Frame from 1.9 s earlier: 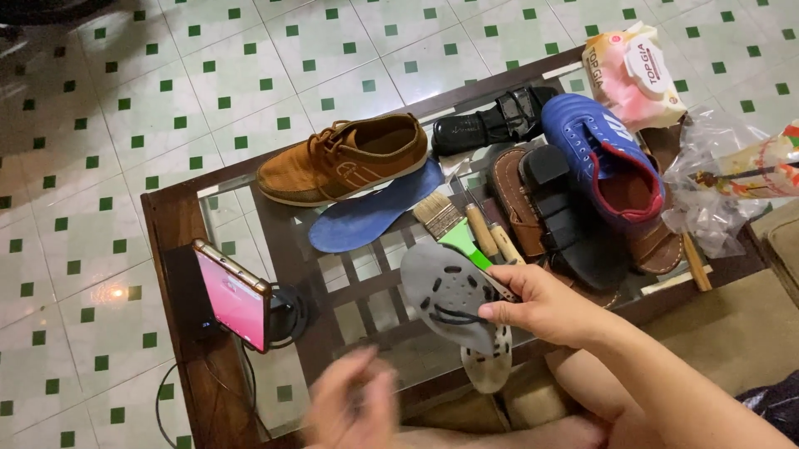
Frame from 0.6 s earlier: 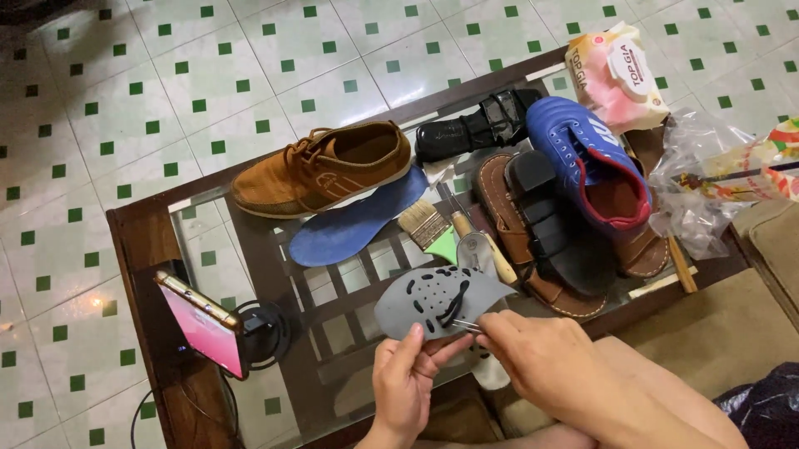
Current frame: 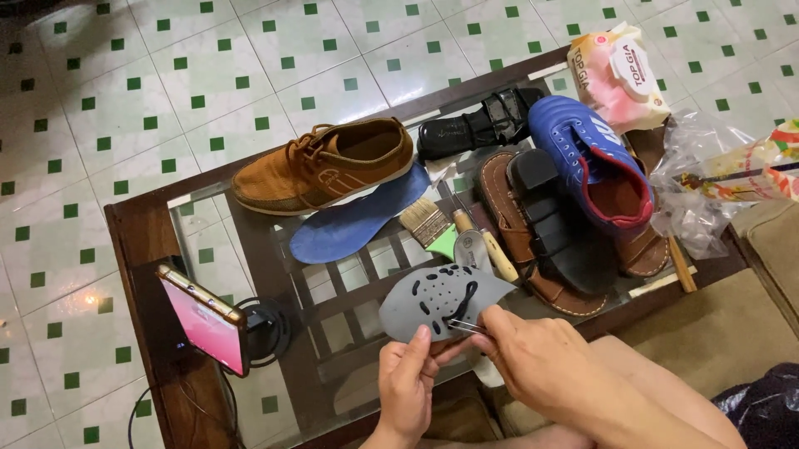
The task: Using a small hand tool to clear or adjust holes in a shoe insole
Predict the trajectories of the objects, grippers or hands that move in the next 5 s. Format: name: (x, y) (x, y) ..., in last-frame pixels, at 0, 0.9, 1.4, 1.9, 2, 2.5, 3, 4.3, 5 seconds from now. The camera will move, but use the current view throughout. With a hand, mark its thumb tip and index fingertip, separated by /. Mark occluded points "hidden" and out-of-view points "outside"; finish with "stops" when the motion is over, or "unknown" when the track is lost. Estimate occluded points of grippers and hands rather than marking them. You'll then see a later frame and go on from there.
left hand: (423, 328)/(433, 382) (432, 330)/(470, 333) (438, 331)/(415, 380) (450, 340)/(463, 323) (450, 338)/(464, 323) stops
right hand: (475, 340)/(501, 339) (477, 339)/(504, 337) (478, 339)/(503, 338) (504, 344)/(500, 341) (501, 342)/(502, 341) (480, 339)/(505, 334) (481, 339)/(506, 338) (480, 337)/(507, 337) (495, 343)/(503, 344)

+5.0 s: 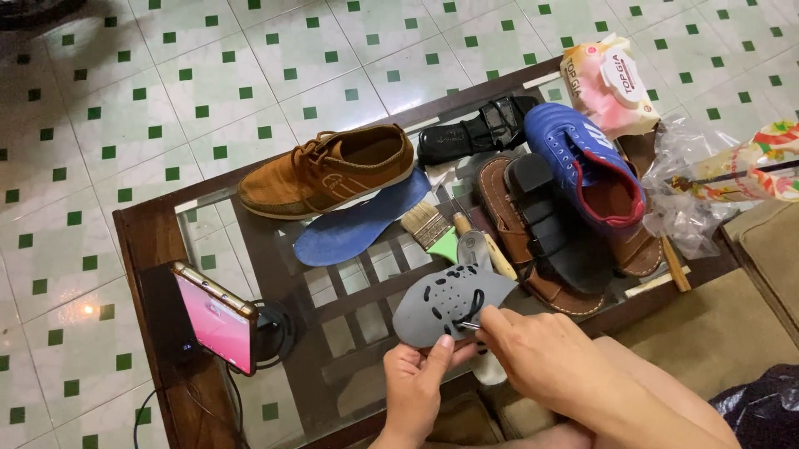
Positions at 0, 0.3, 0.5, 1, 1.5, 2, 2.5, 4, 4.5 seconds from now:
right hand: (496, 341)/(503, 341) (480, 337)/(505, 334) (480, 337)/(507, 336) (500, 344)/(499, 340) (478, 337)/(505, 334) (504, 348)/(499, 339) (481, 335)/(507, 334) stops

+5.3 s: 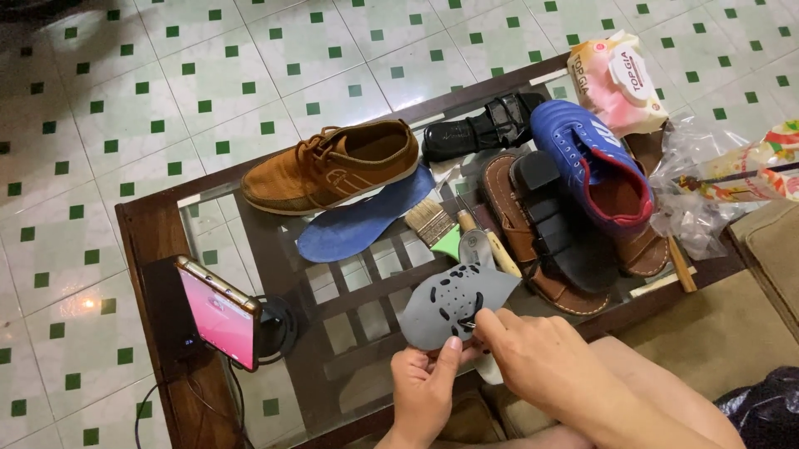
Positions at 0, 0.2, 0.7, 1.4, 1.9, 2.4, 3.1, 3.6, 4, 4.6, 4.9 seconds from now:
left hand: (460, 339)/(474, 334) (457, 335)/(470, 328) (455, 334)/(471, 326) (455, 335)/(469, 324) (460, 337)/(474, 340) (457, 336)/(472, 329) (456, 336)/(468, 327) (451, 335)/(462, 320) (450, 333)/(454, 336) (452, 338)/(461, 321) (447, 333)/(461, 322)
right hand: (502, 341)/(500, 341) (484, 337)/(507, 335) (480, 334)/(504, 334) (479, 334)/(505, 333) (493, 341)/(496, 340) (482, 334)/(506, 334) (479, 333)/(502, 333) (478, 335)/(500, 334) (474, 334)/(498, 335) (489, 338)/(494, 340) (473, 334)/(497, 334)

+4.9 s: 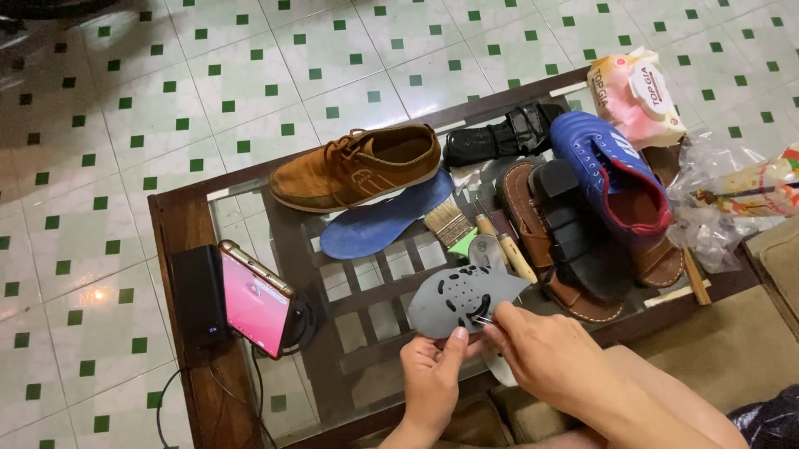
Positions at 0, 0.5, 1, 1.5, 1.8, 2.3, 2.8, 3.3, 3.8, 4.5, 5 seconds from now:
grey perforated insole piece with black lace: (463, 299) (463, 301) (464, 301) (466, 303) (468, 302) (453, 295) (444, 287) (448, 293) (454, 297) stops
small metal tweezers: (484, 321) (481, 319) (483, 318) (482, 321) (482, 321) (505, 305) (497, 312) (489, 320) (480, 319) stops
left hand: (465, 329)/(479, 320) (466, 329)/(480, 325) (467, 329)/(476, 314) (471, 334)/(483, 329) (473, 334)/(482, 332) (457, 321)/(455, 351) (442, 313)/(439, 342) (453, 319)/(466, 333) (458, 325)/(474, 332) (461, 326)/(477, 339) (466, 327)/(477, 344)
right hand: (489, 333)/(513, 335) (487, 330)/(510, 332) (486, 330)/(511, 333) (490, 330)/(512, 334) (500, 342)/(508, 338) (530, 335)/(516, 321) (373, 398)/(360, 375) (502, 341)/(492, 324) (495, 340)/(494, 324) (490, 335)/(505, 337) (500, 344)/(503, 341)

